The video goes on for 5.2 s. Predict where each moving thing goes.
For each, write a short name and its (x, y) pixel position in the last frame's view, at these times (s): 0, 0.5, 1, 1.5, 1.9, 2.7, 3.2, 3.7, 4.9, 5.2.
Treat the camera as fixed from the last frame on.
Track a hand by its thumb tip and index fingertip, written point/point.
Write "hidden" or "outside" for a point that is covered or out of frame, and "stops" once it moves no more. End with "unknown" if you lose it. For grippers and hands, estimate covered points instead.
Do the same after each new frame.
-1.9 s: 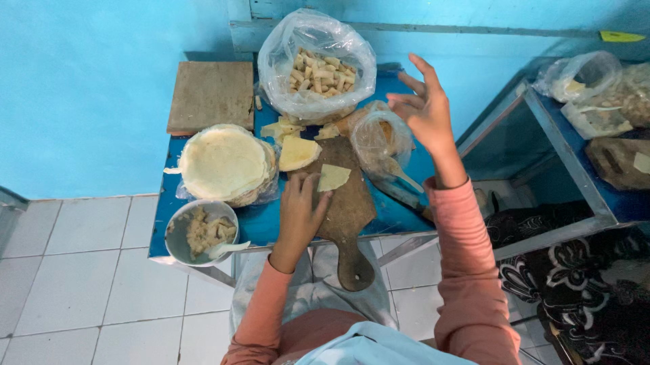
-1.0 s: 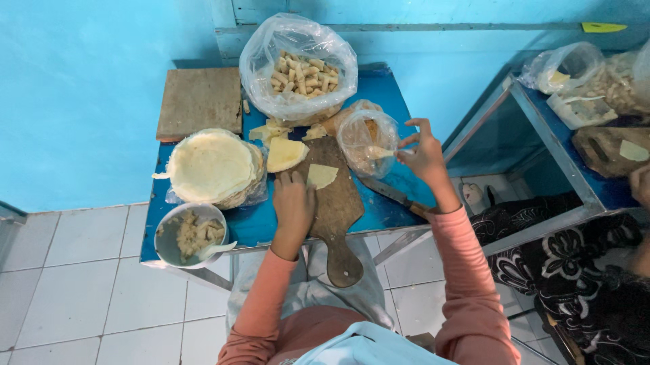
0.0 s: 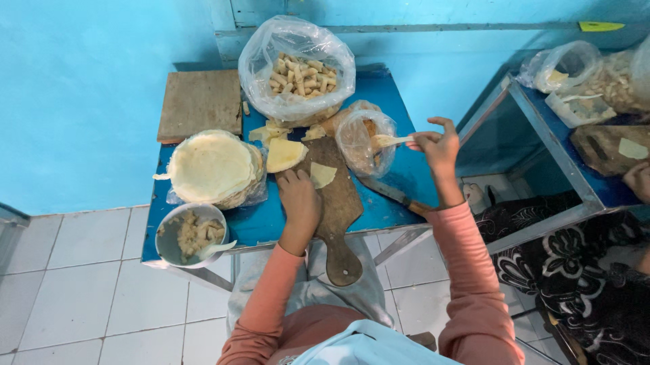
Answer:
small plastic filling spoon: (392, 141) (369, 164) (326, 194) (320, 200) (399, 139) (365, 151) stops
small wedge of pastry wrapper: (323, 174) (316, 180) (312, 202) (311, 203) (314, 202) (312, 201) (310, 199) stops
left hand: (307, 189)/(303, 177) (305, 186)/(299, 172) (297, 205)/(292, 197) (298, 205)/(293, 198) (302, 204)/(300, 200) (308, 211)/(308, 207) (309, 210)/(309, 207) (308, 213)/(308, 206) (305, 205)/(305, 202) (303, 198)/(303, 196)
right hand: (414, 128)/(428, 112) (399, 161)/(411, 143) (351, 190)/(358, 175) (356, 211)/(352, 211) (418, 145)/(427, 133) (325, 203)/(325, 175) (323, 215)/(314, 184) (322, 207)/(313, 183) (316, 200)/(301, 175) (316, 195)/(300, 175)

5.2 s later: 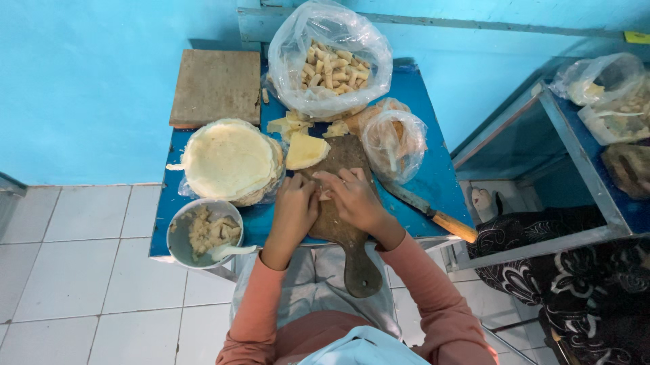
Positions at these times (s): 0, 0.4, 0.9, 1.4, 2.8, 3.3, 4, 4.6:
small wedge of pastry wrapper: (323, 194) (320, 192) (319, 184) (346, 190) hidden hidden hidden hidden
stack of wedge-cut wrappers: (306, 150) (306, 150) (306, 150) (306, 150) (317, 165) (361, 183) (324, 198) (324, 198)
wooden paddle cutting board: (337, 208) (337, 208) (337, 208) (337, 208) (336, 211) (328, 219) stops
gray bowl of paste with spoon: (205, 232) (205, 232) (205, 232) (205, 232) (205, 232) (205, 232) (215, 226) (219, 225)
left hand: (315, 195)/(316, 192) (315, 198)/(314, 189) (309, 190)/(307, 174) (327, 199)/(315, 175) (358, 263)/(357, 252) (313, 259)/(304, 237) (236, 258)/(173, 219) (237, 256)/(210, 249)
right hand: (330, 192)/(315, 172) (330, 193)/(313, 170) (324, 189)/(317, 155) (349, 197)/(338, 151) (328, 164)/(330, 118) (359, 196)/(377, 173) (260, 192)/(213, 153) (256, 190)/(216, 175)

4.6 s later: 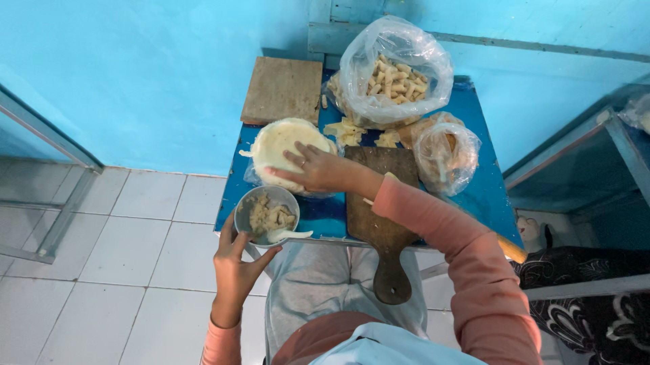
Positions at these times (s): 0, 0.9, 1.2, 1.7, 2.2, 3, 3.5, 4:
gray bowl of paste with spoon: (267, 216) (269, 90) (288, 100) stops
large stack of round wrappers: (290, 154) (347, 125) (405, 166) (427, 186) (436, 191) (440, 202) (432, 199) (421, 195)
clear plastic wrapping sheet: (320, 188) (320, 188) (320, 188) (302, 167) (279, 183) (281, 207) (281, 214) (281, 214)
left hand: (279, 247)/(256, 237) (289, 103)/(258, 82) (306, 113)/(285, 85) (296, 137)/(294, 120) (241, 213)/(247, 210) (254, 272)/(271, 271) (317, 194)/(308, 156) (312, 177)/(304, 164)
right hand: (301, 189)/(269, 170) (374, 113)/(400, 65) (443, 156)/(464, 112) (467, 179)/(487, 136) (477, 187)/(496, 143) (478, 199)/(495, 160) (470, 198)/(484, 159) (459, 192)/(473, 155)

